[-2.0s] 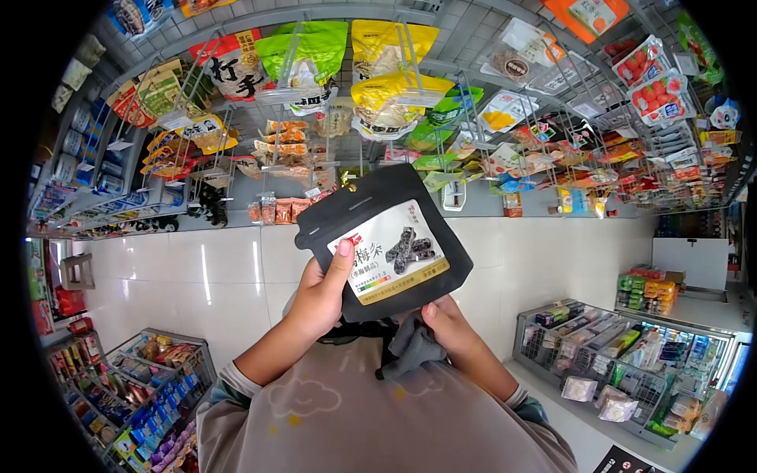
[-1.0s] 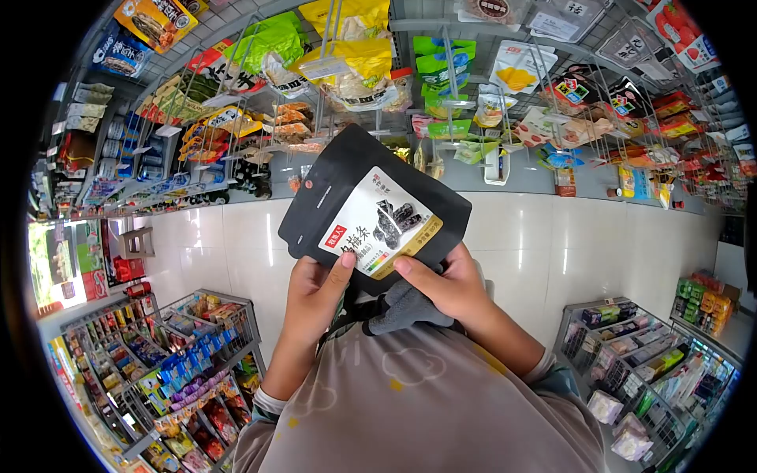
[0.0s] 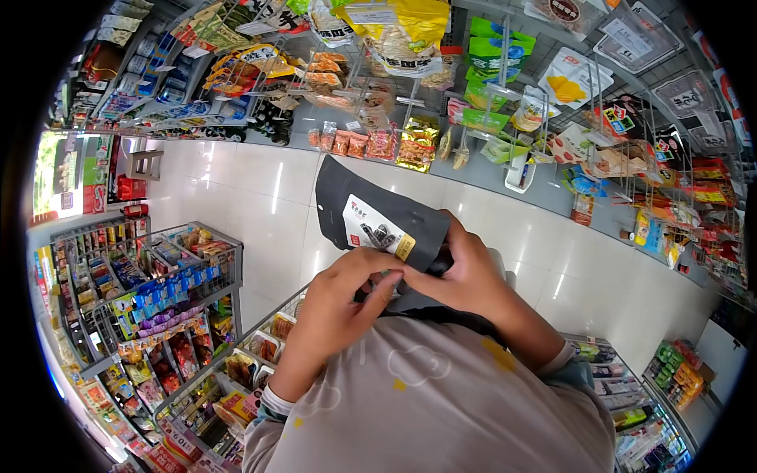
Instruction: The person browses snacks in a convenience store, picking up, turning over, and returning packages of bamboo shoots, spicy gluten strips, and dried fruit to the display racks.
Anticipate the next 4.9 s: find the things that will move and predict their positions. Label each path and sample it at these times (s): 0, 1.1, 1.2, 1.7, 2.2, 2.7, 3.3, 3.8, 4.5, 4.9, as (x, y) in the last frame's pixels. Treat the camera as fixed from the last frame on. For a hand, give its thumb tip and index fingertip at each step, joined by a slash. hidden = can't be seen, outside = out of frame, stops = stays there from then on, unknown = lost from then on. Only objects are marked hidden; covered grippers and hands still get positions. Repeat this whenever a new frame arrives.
black pouch of dried plum strips: (378, 220) (374, 207) (376, 207) (390, 223) (396, 232) (391, 248) (394, 233) (401, 226) (409, 241) (381, 234)
gray cleaning cloth: (408, 279) (431, 267) (444, 275) (479, 260) (510, 210) (421, 205) (400, 238) (421, 269) (452, 195) (399, 198)
left hand: (393, 279)/(397, 264) (368, 226)/(374, 208) (369, 227)/(375, 210) (370, 225)/(383, 219) (355, 221)/(372, 216) (359, 221)/(385, 209) (313, 203)/(384, 206) (370, 209)/(400, 217) (367, 196)/(404, 208) (332, 180)/(383, 190)
right hand: (405, 270)/(419, 225) (413, 285)/(408, 246) (430, 283)/(441, 235) (481, 254)/(482, 239) (524, 204)/(526, 189) (405, 243)/(405, 191) (396, 275)/(381, 247) (427, 313)/(394, 303) (462, 234)/(446, 186) (394, 251)/(367, 194)

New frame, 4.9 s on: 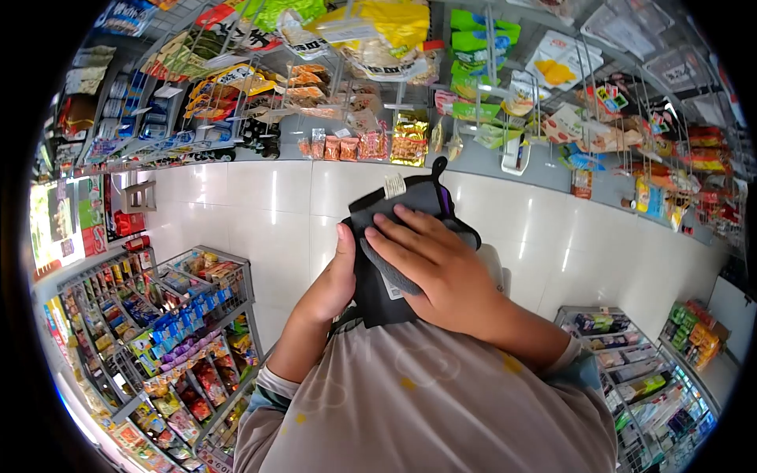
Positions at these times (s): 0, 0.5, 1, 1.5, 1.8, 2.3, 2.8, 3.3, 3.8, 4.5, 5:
black pouch of dried plum strips: (390, 263) (314, 218) (270, 195) (261, 181) (264, 191) (243, 178) (257, 173) (281, 177) (253, 193) (266, 198) (248, 209)
gray cleaning cloth: (405, 231) (318, 251) (305, 253) (277, 270) (273, 283) (298, 276) (310, 268) (314, 272) (302, 281) (307, 284) (307, 295)
left hand: (334, 219)/(386, 215) (284, 203)/(318, 192) (239, 193)/(258, 180) (229, 184)/(256, 164) (233, 199)/(257, 172) (211, 190)/(228, 164) (197, 191)/(249, 159) (236, 198)/(261, 194) (220, 219)/(250, 219) (206, 195)/(204, 174) (200, 200)/(209, 185)
right hand: (406, 281)/(373, 234) (329, 294)/(296, 275) (291, 271)/(309, 267) (262, 237)/(278, 233) (268, 251)/(271, 238) (289, 258)/(302, 232) (297, 260)/(285, 184) (324, 249)/(302, 179) (298, 252)/(293, 178) (305, 241)/(304, 223) (292, 255)/(292, 234)

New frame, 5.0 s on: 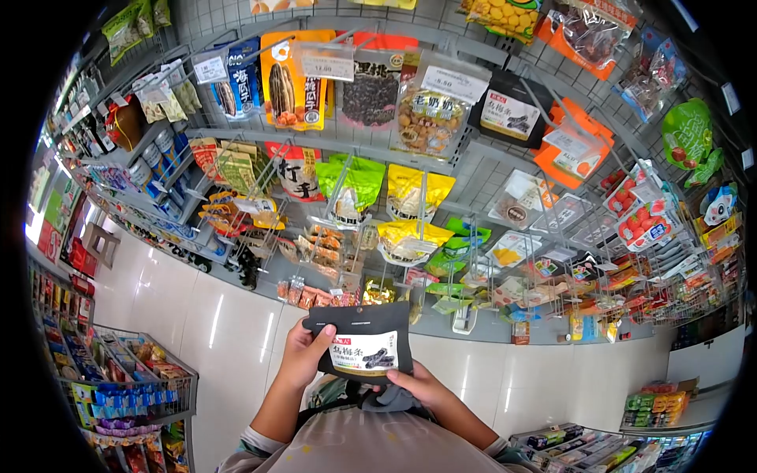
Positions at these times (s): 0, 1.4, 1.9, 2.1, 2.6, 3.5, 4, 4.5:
black pouch of dried plum strips: (361, 342) (376, 364) (388, 356) (392, 346) (392, 341) (405, 335) (432, 356) (479, 366)
gray cleaning cloth: (390, 397) (410, 393) (421, 390) (426, 386) (426, 384) (433, 408) (450, 416) (488, 422)
left hand: (331, 328)/(333, 319) (353, 345)/(358, 339) (367, 375)/(371, 351) (364, 378)/(370, 349) (364, 368)/(366, 349) (382, 365)/(382, 343) (417, 383)/(417, 357) (470, 393)/(465, 370)
right hand: (388, 372)/(375, 362) (404, 363)/(401, 356) (419, 354)/(413, 346) (429, 347)/(421, 340) (433, 342)/(424, 335) (420, 378)/(415, 360) (449, 393)/(441, 376) (494, 401)/(482, 389)

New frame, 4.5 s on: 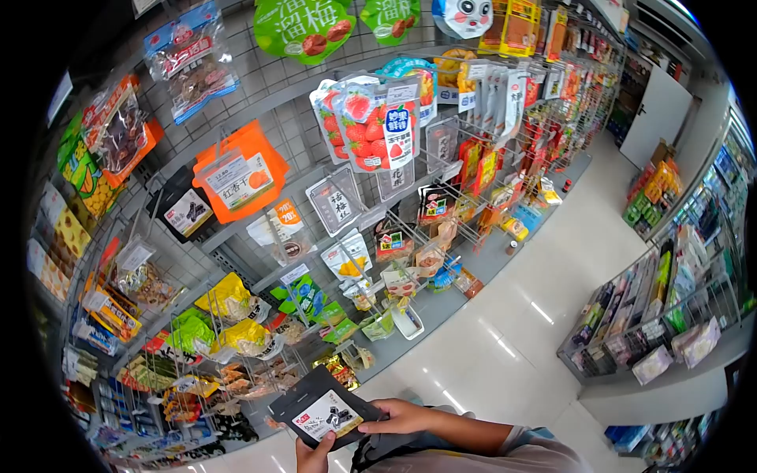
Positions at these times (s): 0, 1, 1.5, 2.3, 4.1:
black pouch of dried plum strips: (324, 410) (225, 366) (186, 289) (179, 282) (185, 250)
gray cleaning cloth: (384, 447) (456, 394) hidden hidden hidden
left hand: (333, 437)/(323, 418) (230, 389)/(221, 381) (185, 312)/(177, 303) (171, 306)/(166, 295) unknown
right hand: (362, 430)/(354, 422) (441, 384)/(454, 382) (417, 349)/(427, 352) (392, 326)/(400, 329) unknown

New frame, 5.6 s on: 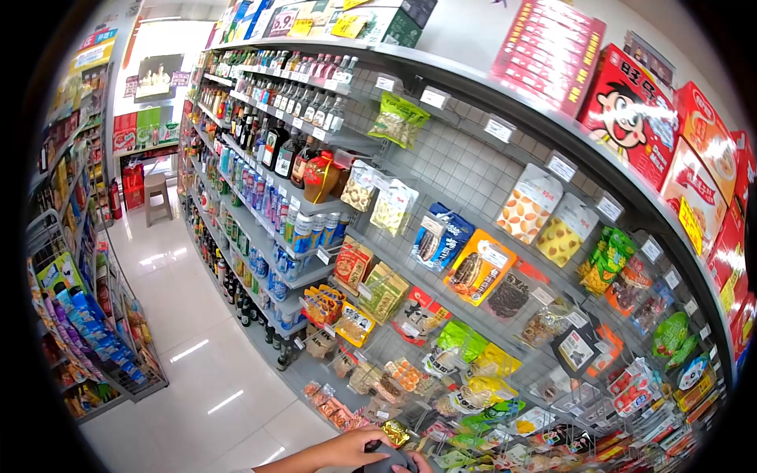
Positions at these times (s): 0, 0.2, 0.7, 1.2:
gray cleaning cloth: (388, 459) (370, 439) (294, 371) (288, 332)
left hand: (386, 457)/(390, 445) (362, 431)/(366, 416) (276, 358)/(273, 349) (272, 335)/(285, 305)
right hand: (396, 467)/(400, 450) (381, 446)/(394, 426) (316, 373)/(311, 357) (294, 364)/(288, 333)

